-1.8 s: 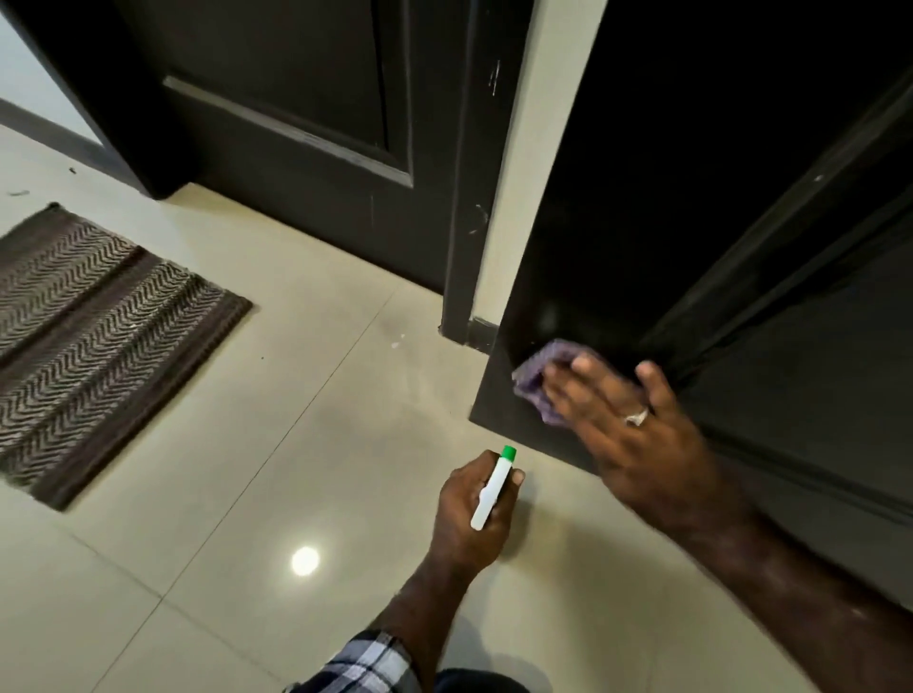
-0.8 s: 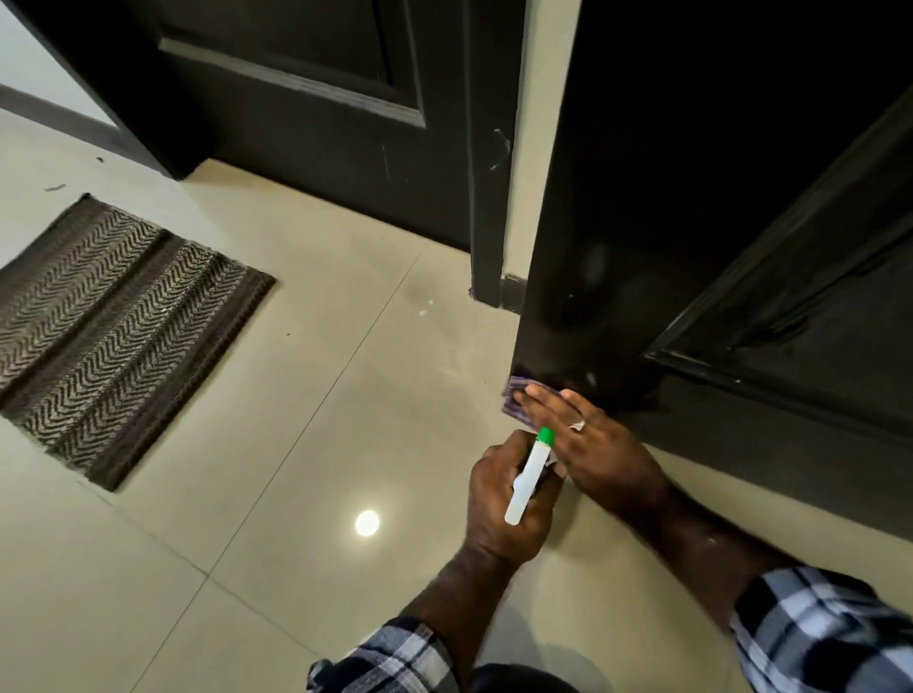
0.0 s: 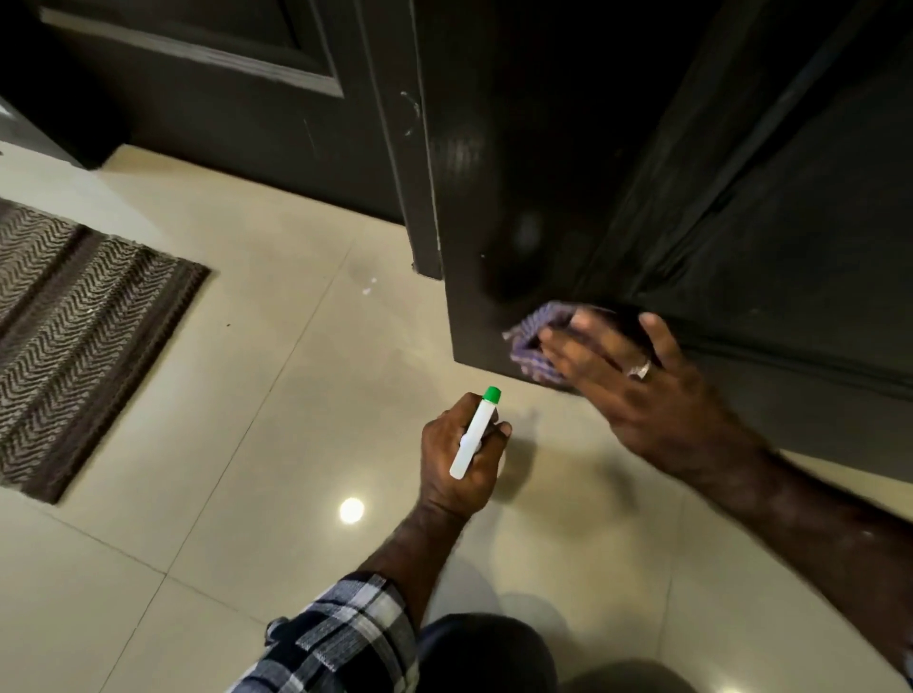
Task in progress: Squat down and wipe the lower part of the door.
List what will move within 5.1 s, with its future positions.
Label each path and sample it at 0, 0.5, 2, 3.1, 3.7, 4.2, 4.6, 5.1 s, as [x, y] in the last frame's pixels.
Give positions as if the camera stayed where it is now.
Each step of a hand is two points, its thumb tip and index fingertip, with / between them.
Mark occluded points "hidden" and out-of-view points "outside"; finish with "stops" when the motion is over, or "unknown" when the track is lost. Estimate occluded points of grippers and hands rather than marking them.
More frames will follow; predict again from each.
white spray bottle with green nozzle: [476, 437] [476, 435] [547, 439] [625, 459] [664, 463] [721, 468] [732, 468] [784, 474]
purple checked cloth: [546, 340] [638, 405] [651, 404] [720, 420] [757, 431] [767, 444] [906, 435] outside
left hand: [496, 421]/[488, 427] [501, 420]/[495, 427] [574, 442]/[579, 444] [659, 458]/[661, 461] [688, 466]/[703, 471] [761, 473]/[756, 470] [774, 478]/[764, 474] [806, 488]/[837, 497]
right hand: [614, 382]/[566, 336] [672, 434]/[639, 400] [659, 396]/[664, 398] [714, 417]/[734, 407] [770, 433]/[748, 423] [793, 451]/[792, 443] [892, 438]/outside outside

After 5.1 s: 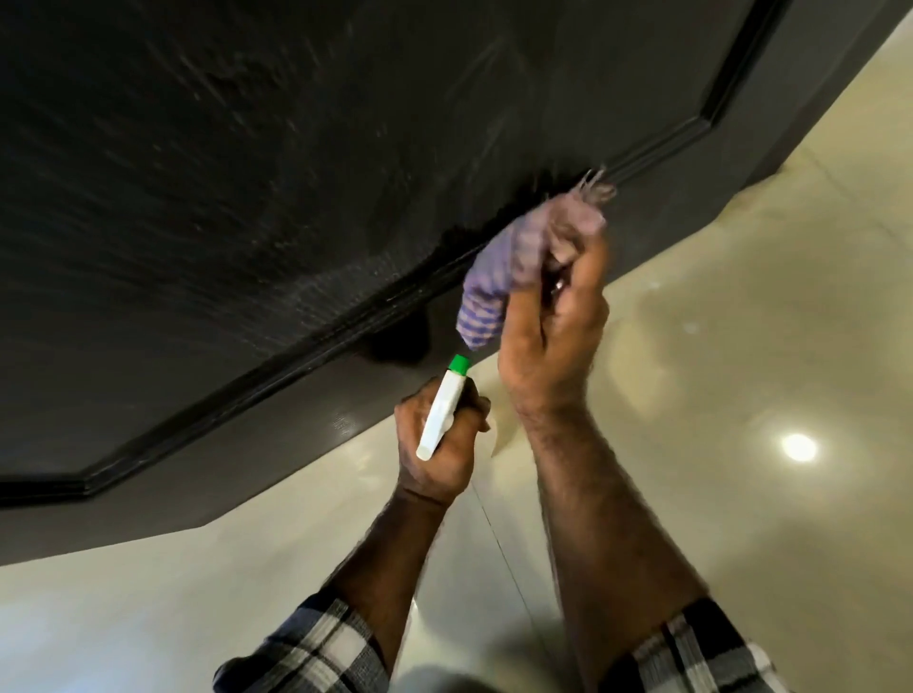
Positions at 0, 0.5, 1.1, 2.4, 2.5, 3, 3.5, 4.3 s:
white spray bottle with green nozzle: [444, 414] [452, 410] [454, 407] [518, 361] [533, 351] [563, 329] [579, 313] [796, 42]
purple checked cloth: [525, 257] [532, 253] [532, 304] [631, 195] [656, 142] [711, 142] [762, 114] outside
left hand: [475, 404]/[487, 398] [477, 400]/[496, 386] [491, 396]/[500, 388] [549, 359]/[562, 356] [558, 348]/[573, 349] [595, 325]/[613, 316] [611, 308]/[610, 312] outside
right hand: [526, 260]/[551, 221] [546, 250]/[573, 216] [556, 264]/[566, 255] [637, 180]/[686, 138] [651, 173]/[707, 107] [727, 126]/[776, 92] [767, 106]/[789, 68] outside

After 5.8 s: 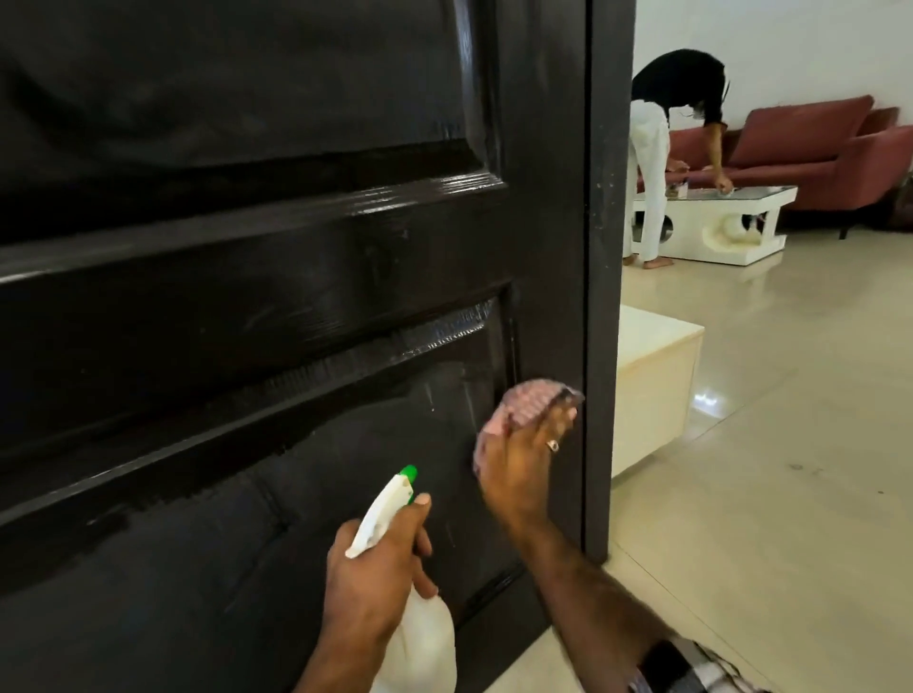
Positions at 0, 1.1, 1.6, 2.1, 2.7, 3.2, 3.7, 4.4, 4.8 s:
white spray bottle with green nozzle: [408, 600] [283, 624] [361, 589] [345, 590] [336, 597] [350, 659] outside outside outside
purple checked cloth: [522, 414] [469, 401] [491, 538] [468, 336] [475, 321] [488, 567] [482, 555] [417, 447] [310, 595]
left hand: [429, 497]/[418, 529] [293, 501]/[312, 541] [357, 477]/[358, 486] [351, 473]/[355, 483] [341, 475]/[336, 473] [363, 547]/[368, 564] [342, 582]/[339, 616] [154, 636]/[166, 674] outside
right hand: [504, 418]/[542, 399] [436, 412]/[496, 373] [456, 549]/[511, 508] [444, 344]/[489, 310] [448, 327]/[496, 295] [492, 530]/[509, 535] [449, 552]/[495, 530] [378, 454]/[434, 406] [318, 629]/[289, 587]

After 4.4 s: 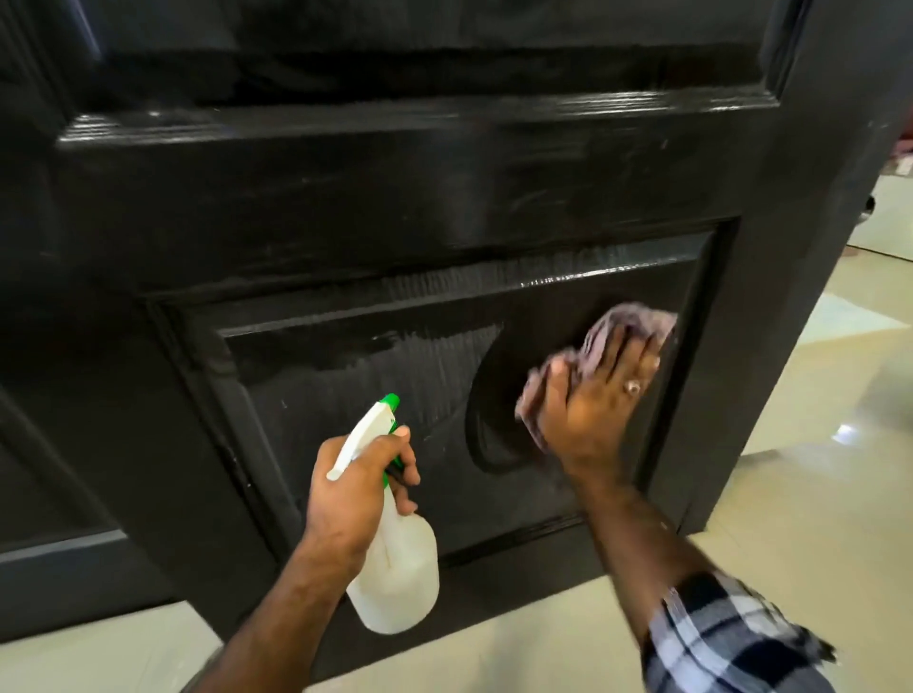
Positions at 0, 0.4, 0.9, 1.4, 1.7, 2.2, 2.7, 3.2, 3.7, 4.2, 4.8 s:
white spray bottle with green nozzle: [388, 532] [326, 558] [258, 565] [189, 581] [154, 591] [140, 608] [130, 624] [160, 660] [136, 661] [136, 664] [76, 641]
purple checked cloth: [596, 357] [475, 454] [389, 458] [310, 473] [232, 348] [214, 389] [247, 466] [297, 534] [275, 526] [269, 533] [172, 512]
left hand: [406, 431]/[414, 458] [350, 450]/[357, 469] [270, 459]/[261, 476] [195, 473]/[166, 472] [154, 483]/[116, 478] [142, 499]/[113, 495] [134, 515]/[100, 516] [171, 556]/[171, 561] [145, 558]/[160, 572] [150, 560]/[140, 579] [53, 517]/[104, 547]
right hand: [560, 355]/[618, 325] [473, 482]/[465, 441] [396, 487]/[375, 443] [335, 505]/[294, 464] [219, 389]/[215, 311] [213, 427]/[190, 348] [261, 501]/[230, 438] [349, 563]/[275, 534] [302, 560]/[259, 514] [291, 561]/[250, 502] [209, 575]/[155, 515]

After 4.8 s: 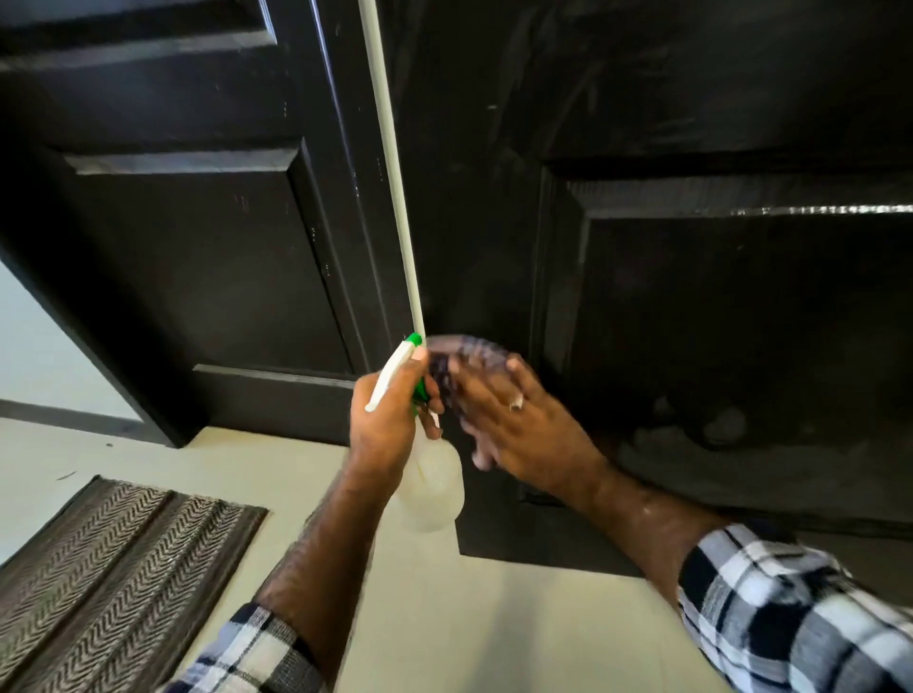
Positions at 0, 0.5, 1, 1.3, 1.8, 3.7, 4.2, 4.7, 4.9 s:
white spray bottle with green nozzle: [422, 449] [445, 493] [558, 522] [648, 541] [695, 534] [722, 512] [658, 508] [569, 520] [558, 512]
purple checked cloth: [465, 377] [495, 336] [832, 443] [905, 512] outside hidden [832, 506] [735, 459] [620, 472]
left hand: [419, 350]/[438, 386] [445, 409]/[464, 445] [573, 445]/[581, 493] [702, 479]/[685, 515] [734, 489]/[724, 495] [774, 462]/[765, 473] [700, 461]/[695, 465] [586, 489]/[578, 478] [572, 477]/[556, 459]
right hand: [477, 439]/[462, 375] [469, 384]/[484, 320] [791, 450]/[845, 406] outside outside unknown

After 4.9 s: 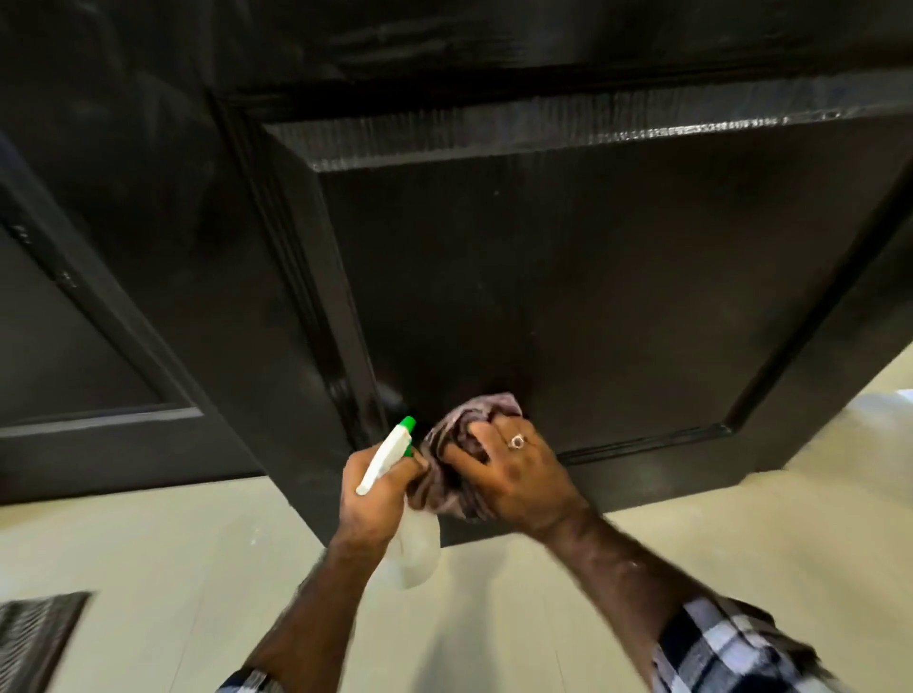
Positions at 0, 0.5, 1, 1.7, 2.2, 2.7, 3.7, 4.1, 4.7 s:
white spray bottle with green nozzle: [404, 510] [355, 519] [319, 539] [328, 534] [490, 519] [580, 484] [657, 485] [611, 511] [393, 545]
purple checked cloth: [462, 449] [416, 468] [351, 389] [393, 471] [661, 445] [710, 454] [736, 496] [720, 440] [480, 491]
left hand: [414, 468]/[396, 452] [371, 485]/[352, 466] [324, 500]/[316, 483] [338, 498]/[325, 478] [510, 492]/[497, 461] [607, 463]/[588, 447] [690, 471]/[674, 478] [641, 471]/[630, 474] [405, 517]/[398, 503]
right hand: [463, 453]/[455, 431] [432, 489]/[411, 459] [375, 414]/[369, 370] [439, 487]/[395, 468] [706, 471]/[675, 447] [705, 439]/[737, 431] [764, 485]/[761, 478] [717, 441]/[742, 434] [485, 481]/[513, 468]

